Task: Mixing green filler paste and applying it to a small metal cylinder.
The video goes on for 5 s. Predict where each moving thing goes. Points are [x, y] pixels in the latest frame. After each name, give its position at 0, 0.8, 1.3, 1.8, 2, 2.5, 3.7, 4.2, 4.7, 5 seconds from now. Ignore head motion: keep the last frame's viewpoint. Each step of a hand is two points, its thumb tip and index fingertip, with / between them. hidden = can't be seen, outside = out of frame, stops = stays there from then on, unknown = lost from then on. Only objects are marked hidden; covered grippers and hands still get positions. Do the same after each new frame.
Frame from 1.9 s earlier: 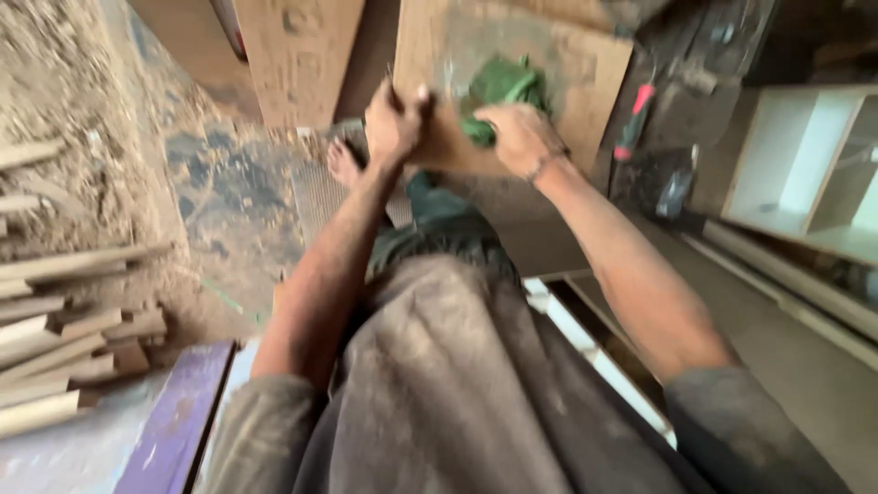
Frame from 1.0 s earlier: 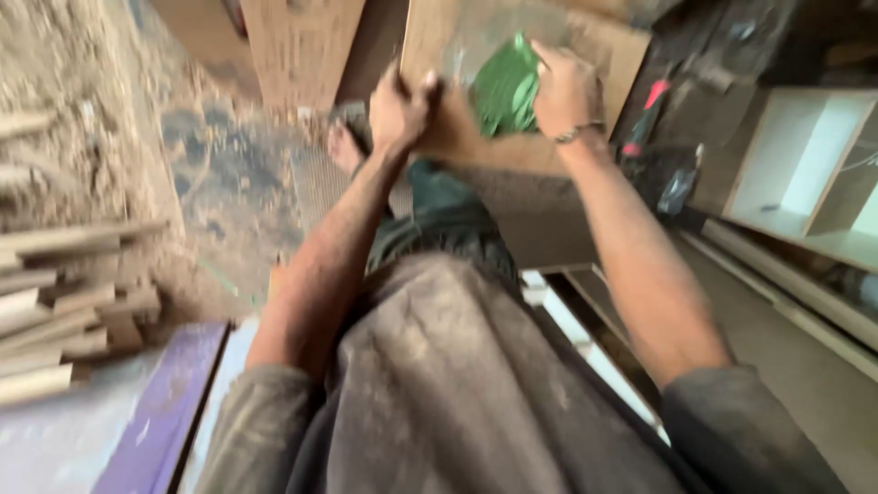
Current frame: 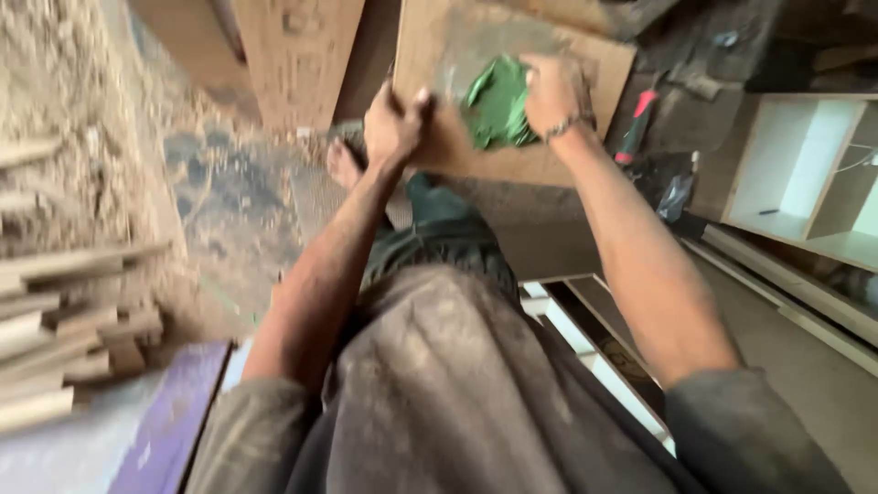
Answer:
small flat metal scraper: [528, 82] [544, 50] [531, 120] [517, 128] [557, 103] [515, 120] [498, 101] [520, 83] [484, 70] [525, 60]
plywood mixing board: [509, 88] [511, 71] [512, 72] [516, 71] [509, 87] [506, 77] [512, 70] [509, 85] [510, 67] [507, 71]
left hand: [426, 84]/[394, 75] [426, 75]/[404, 70] [431, 73]/[406, 63] [431, 72]/[407, 64] [426, 78]/[401, 66] [426, 76]/[404, 74] [423, 60]/[403, 49] [424, 77]/[403, 68] [421, 73]/[402, 60] [421, 70]/[400, 60]
right hand: [522, 79]/[507, 63] [556, 44]/[534, 29] [521, 118]/[528, 104] [523, 143]/[504, 126] [565, 107]/[553, 89] [504, 120]/[511, 111] [509, 109]/[494, 96] [522, 88]/[501, 74] [491, 70]/[465, 58] [534, 74]/[510, 57]

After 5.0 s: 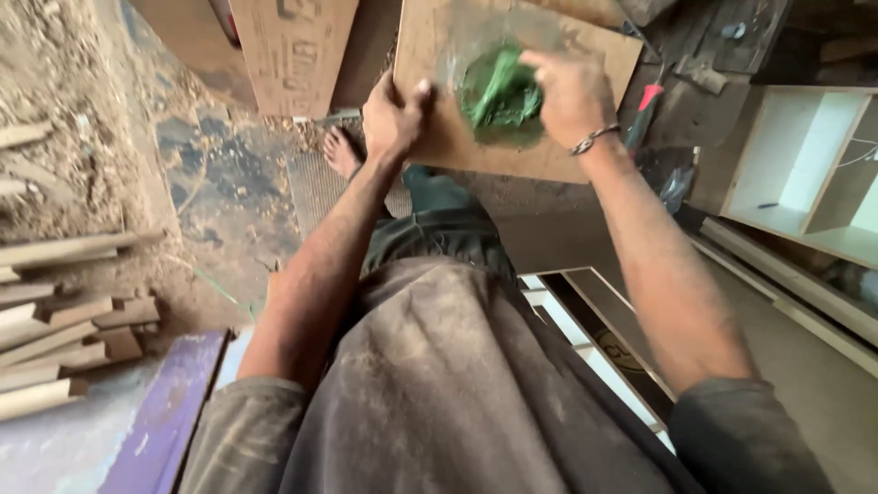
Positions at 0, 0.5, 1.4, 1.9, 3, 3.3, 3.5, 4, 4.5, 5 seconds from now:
small flat metal scraper: [530, 75] [514, 60] [540, 63] [526, 112] [540, 114] [513, 112] [556, 88] [551, 33] [489, 125] [503, 155]
plywood mixing board: [512, 85] [515, 79] [509, 81] [503, 89] [505, 100] [502, 102] [505, 101] [509, 99] [508, 101] [492, 99]
left hand: [427, 83]/[405, 72] [429, 79]/[408, 68] [424, 84]/[398, 70] [422, 85]/[402, 76] [421, 90]/[400, 84] [419, 94]/[397, 83] [417, 94]/[390, 80] [418, 92]/[395, 77] [424, 89]/[400, 73] [408, 95]/[384, 81]
right hand: [538, 89]/[515, 72] [524, 66]/[502, 51] [553, 58]/[531, 39] [523, 102]/[529, 91] [531, 117]/[529, 102] [518, 100]/[525, 94] [546, 89]/[547, 62] [551, 37]/[546, 18] [499, 110]/[474, 118] [516, 168]/[498, 149]

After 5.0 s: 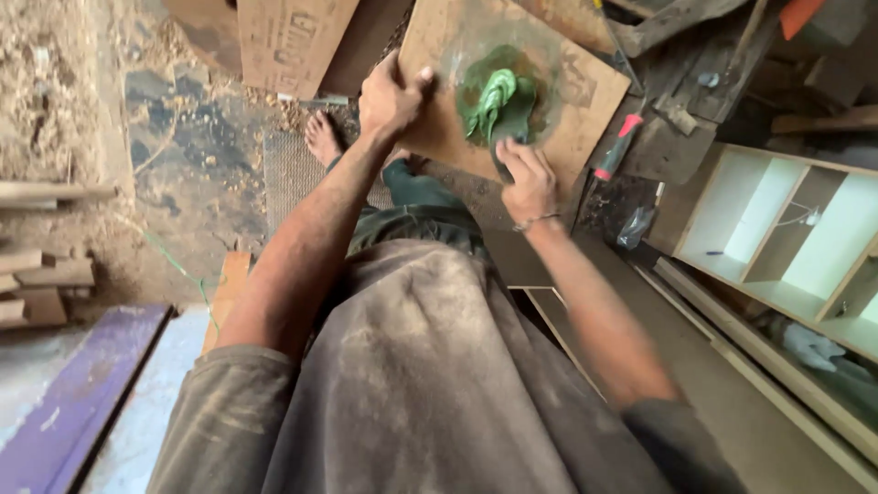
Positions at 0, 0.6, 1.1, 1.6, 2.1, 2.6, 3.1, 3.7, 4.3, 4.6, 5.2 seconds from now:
small flat metal scraper: [508, 151] [523, 129] [556, 114] [519, 78] [497, 138] [483, 97] [500, 127] [531, 124] [513, 124] [556, 89] [538, 103]
right hand: [517, 166]/[504, 144] [516, 132]/[517, 120] [547, 109]/[560, 101] [523, 86]/[506, 70] [510, 139]/[498, 124] [497, 97]/[474, 85] [514, 141]/[500, 119] [527, 124]/[521, 106] [521, 153]/[508, 122] [566, 94]/[554, 77] [549, 114]/[519, 99]

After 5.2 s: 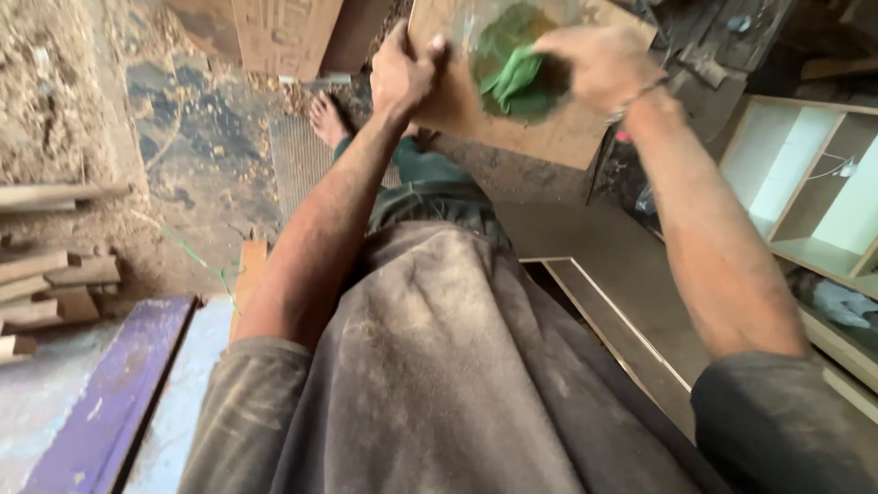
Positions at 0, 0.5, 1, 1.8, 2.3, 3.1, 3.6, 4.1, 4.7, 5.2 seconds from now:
small flat metal scraper: [551, 63] [559, 60] [523, 102] [517, 75] [537, 71] [542, 46] [544, 61] [518, 89] [506, 81] [540, 91]
plywood mixing board: [524, 63] [524, 72] [521, 74] [526, 82] [525, 71] [520, 59] stops
left hand: [440, 38]/[411, 21] [440, 46]/[412, 28] [439, 46]/[412, 34] [433, 57]/[411, 53] [444, 47]/[418, 33] [439, 51]/[410, 36] [439, 47]/[415, 38] [441, 51]/[407, 34] [442, 47]/[416, 35] [445, 53]/[408, 36]
right hand: [564, 75]/[530, 61] [577, 57]/[557, 38] [515, 103]/[516, 94] [536, 95]/[523, 85] [545, 77]/[522, 60] [525, 68]/[518, 71] [558, 64]/[534, 54] [542, 78]/[508, 72] [526, 88]/[500, 71] [556, 95]/[526, 80]

